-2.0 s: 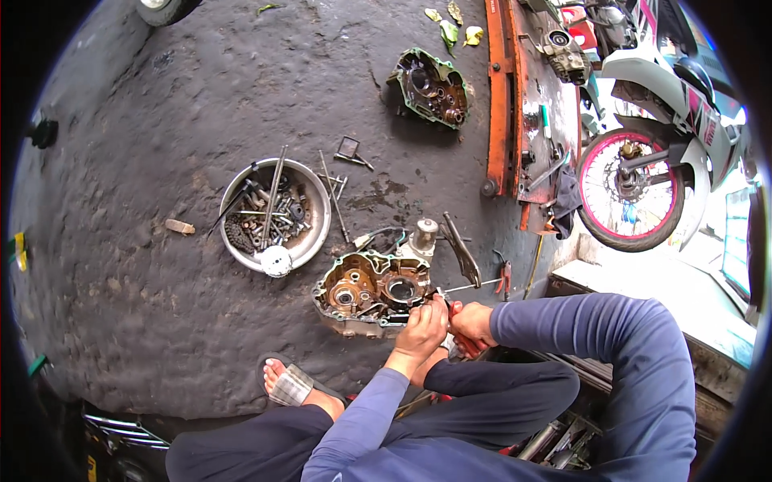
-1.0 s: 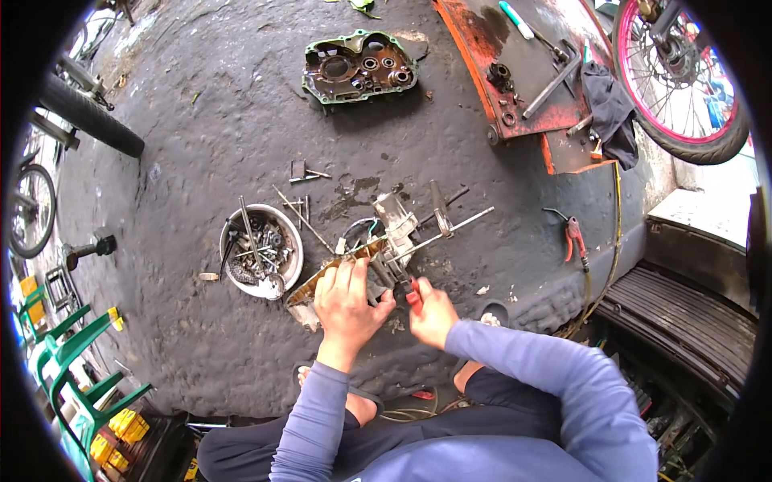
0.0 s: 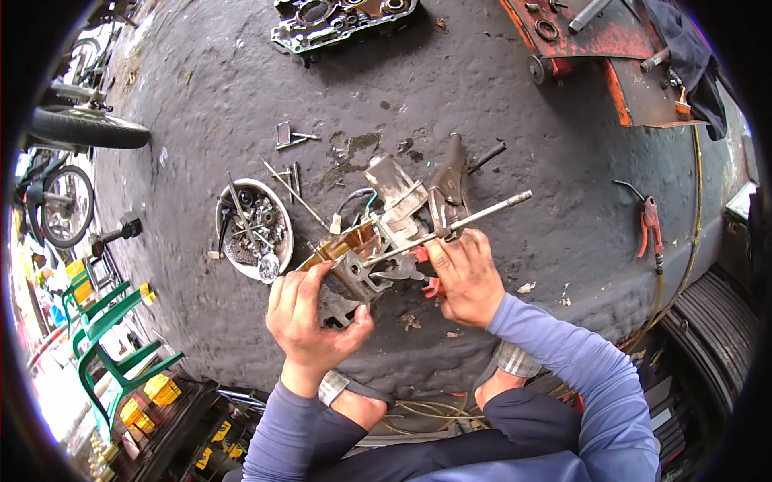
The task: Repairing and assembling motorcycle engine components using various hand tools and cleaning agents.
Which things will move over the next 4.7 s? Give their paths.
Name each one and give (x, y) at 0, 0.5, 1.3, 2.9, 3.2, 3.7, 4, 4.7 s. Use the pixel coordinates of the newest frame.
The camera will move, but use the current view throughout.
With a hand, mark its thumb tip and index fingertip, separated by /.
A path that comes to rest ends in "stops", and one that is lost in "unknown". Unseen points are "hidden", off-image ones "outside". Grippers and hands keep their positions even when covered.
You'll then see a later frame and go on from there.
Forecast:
engine crankcase half with starter motor and long stud: (364, 251) (381, 286) (426, 298) (389, 242) (367, 233) (375, 255) (375, 251) (379, 223)
red-handled combination pliers: (427, 272) (457, 343) (478, 353) (599, 276) (589, 272) stops
metal locking pliers: (449, 187) (449, 187) (449, 187) (449, 187) (449, 187) (465, 199) (428, 218) (459, 211)
left hand: (362, 302)/(327, 262) (419, 350)/(405, 330) (450, 349)/(453, 342) (369, 302)/(363, 289) (343, 274)/(311, 263) (373, 293)/(327, 294) (318, 290)/(293, 295) (365, 297)/(313, 253)
right hand: (438, 284)/(430, 242) (461, 381)/(459, 332) (466, 375)/(470, 357) (606, 310)/(610, 292) (548, 174)/(548, 190) (462, 150)/(473, 153) (459, 194)/(439, 161) (489, 246)/(500, 242)

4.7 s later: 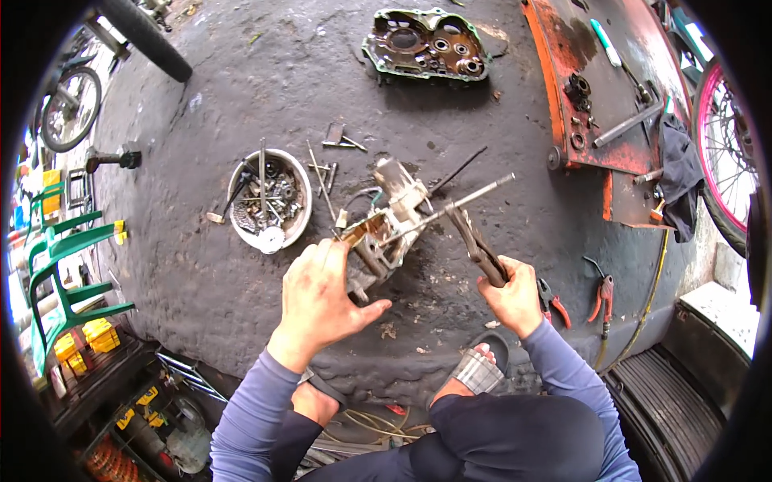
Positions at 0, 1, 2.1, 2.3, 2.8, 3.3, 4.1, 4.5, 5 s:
engine crankcase half with starter motor and long stud: (379, 239) (364, 216) (374, 224) (373, 223) (378, 217) (338, 253) stops
metal locking pliers: (478, 247) (310, 203) (444, 175) stops
left hand: (377, 296)/(348, 246) (373, 276)/(345, 239) (370, 275)/(341, 235) (369, 276)/(338, 235) (368, 285)/(332, 213) (149, 427)/(137, 413) outside outside outside
right hand: (480, 281)/(489, 280) (358, 215)/(412, 276) (465, 209)/(468, 152) (456, 213)/(458, 155) (506, 255)/(524, 212) (571, 262)/(581, 250) (67, 326)/(68, 320) (127, 414)/(129, 410) outside

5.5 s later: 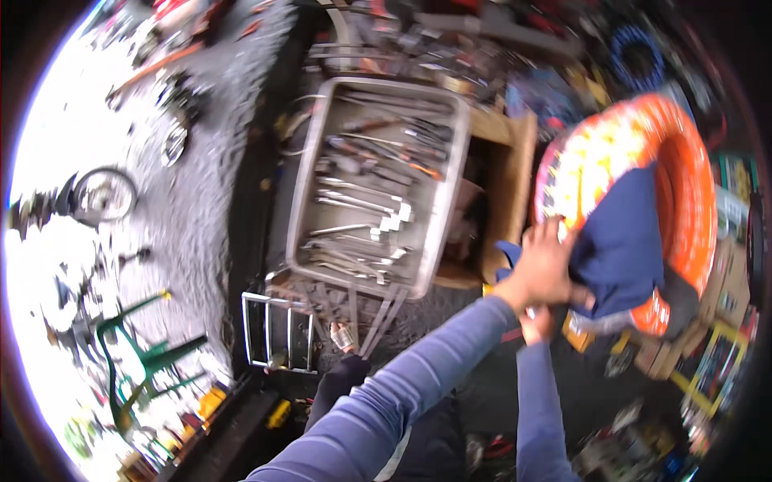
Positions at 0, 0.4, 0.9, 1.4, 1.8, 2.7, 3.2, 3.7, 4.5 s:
green and orange spray can with red straw: (533, 316) (353, 402) (135, 193) (114, 41) (150, 42) (183, 65) (181, 66) (181, 67) (235, 24)
left hand: (580, 301)/(573, 225) (338, 418)/(346, 365) (143, 239)/(167, 231) (134, 175)/(138, 186) (135, 105)/(137, 106) (194, 96)/(180, 104) stops
right hand: (519, 305)/(534, 294) (389, 406)/(398, 379) (133, 167)/(157, 149) (117, 43)/(140, 12) (160, 45)/(154, 40) (197, 69)/(187, 73) (196, 70)/(187, 74) (196, 70)/(186, 73) (235, 22)/(230, 11)

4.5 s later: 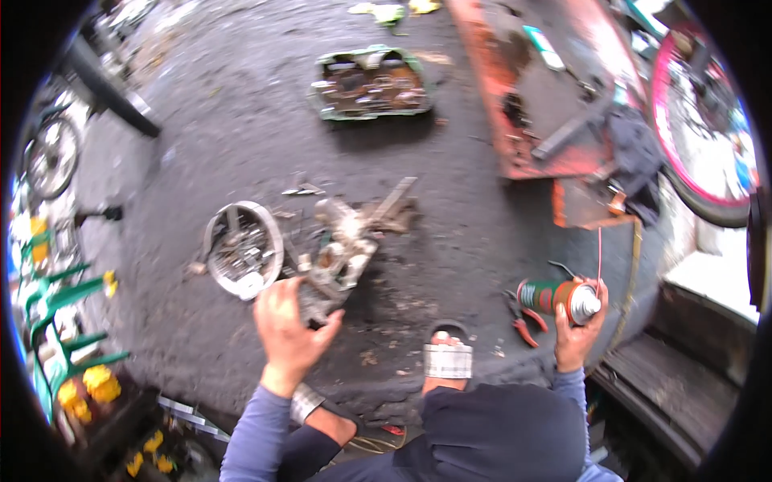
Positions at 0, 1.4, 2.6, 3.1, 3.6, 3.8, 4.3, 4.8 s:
engine crankcase half with starter motor and long stud: (335, 265) (327, 281) (325, 279) (319, 288) (313, 296) (322, 298) (325, 313) (322, 311)
metal locking pliers: (396, 214) (401, 314) (408, 223) (358, 202) (428, 262) (440, 314) (427, 257) (432, 245)
green and orange spray can with red straw: (557, 299) (589, 269) stops
left hand: (334, 315)/(301, 279) (334, 320)/(300, 287) (336, 316)/(302, 283) (329, 332)/(294, 305) (330, 330)/(301, 299) (337, 330)/(311, 293) (352, 362)/(342, 332) (348, 350)/(334, 317)
right hand: (560, 307)/(599, 277) (415, 348)/(412, 321) (457, 203)/(431, 245) (334, 191)/(349, 170) (425, 285)/(430, 268) (439, 363)/(447, 355) (418, 225)/(415, 222) (416, 222)/(407, 211)

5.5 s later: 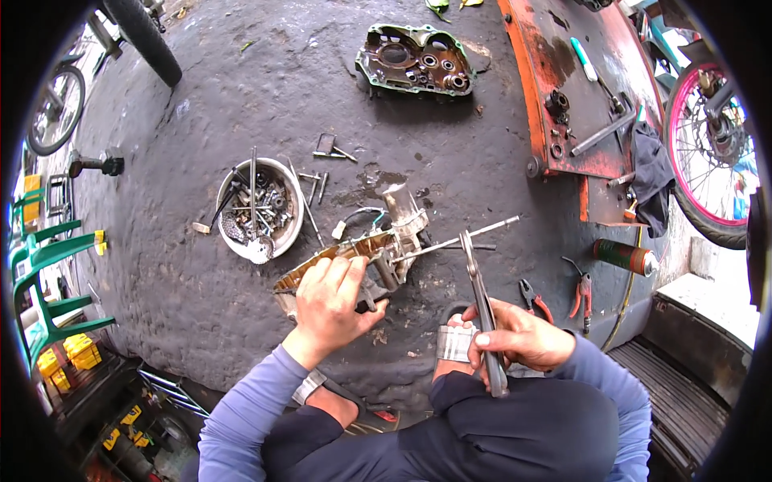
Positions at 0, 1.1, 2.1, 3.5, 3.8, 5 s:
engine crankcase half with starter motor and long stud: (362, 263) (346, 280) (353, 262) (354, 250) (352, 271) (341, 273)
metal locking pliers: (482, 311) (479, 238) (460, 227) (453, 212) (460, 194) (465, 169)
left hand: (378, 302)/(366, 258) (366, 326)/(366, 287) (366, 304)/(350, 261) (366, 295)/(336, 255) (377, 323)/(361, 288) (390, 316)/(381, 272)
right hand: (477, 339)/(468, 330) (468, 220)/(466, 212) (456, 225)/(450, 207) (461, 203)/(460, 187) (417, 158)/(417, 141) (400, 123)/(416, 132)

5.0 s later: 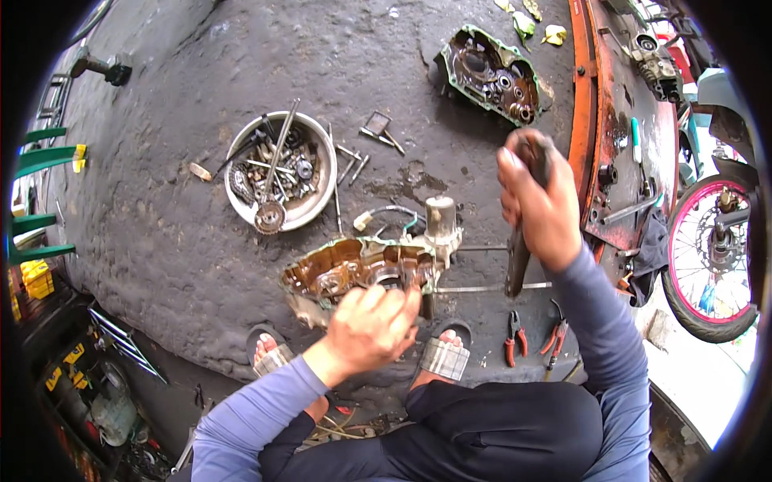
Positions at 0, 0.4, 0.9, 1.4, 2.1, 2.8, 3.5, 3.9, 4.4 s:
engine crankcase half with starter motor and long stud: (368, 272) (375, 275) (383, 261) (376, 263) (386, 256) (390, 265) (427, 254) (416, 236) (411, 237)
red-handled combination pliers: (515, 337) (515, 337) (515, 337) (515, 337) (515, 337) (515, 337) (516, 336) (478, 307) (449, 286)
metal locking pliers: (525, 211) (496, 247) (530, 157) (483, 160) hidden hidden (490, 206) stops
left hand: (407, 326)/(416, 284) (424, 325)/(430, 290) (412, 306)/(415, 260) (409, 296)/(404, 247) (430, 299)/(421, 254) (432, 314)/(424, 283) (421, 309)/(422, 259) (400, 279)/(392, 227) (395, 274)/(385, 236)
right hand: (497, 150)/(507, 165) (471, 199)/(479, 217) (493, 139)/(496, 126) (453, 142)/(460, 135) (476, 191)/(477, 188) (466, 192)/(470, 194) (500, 348)/(533, 328) (473, 328)/(480, 323) (444, 310)/(440, 291)

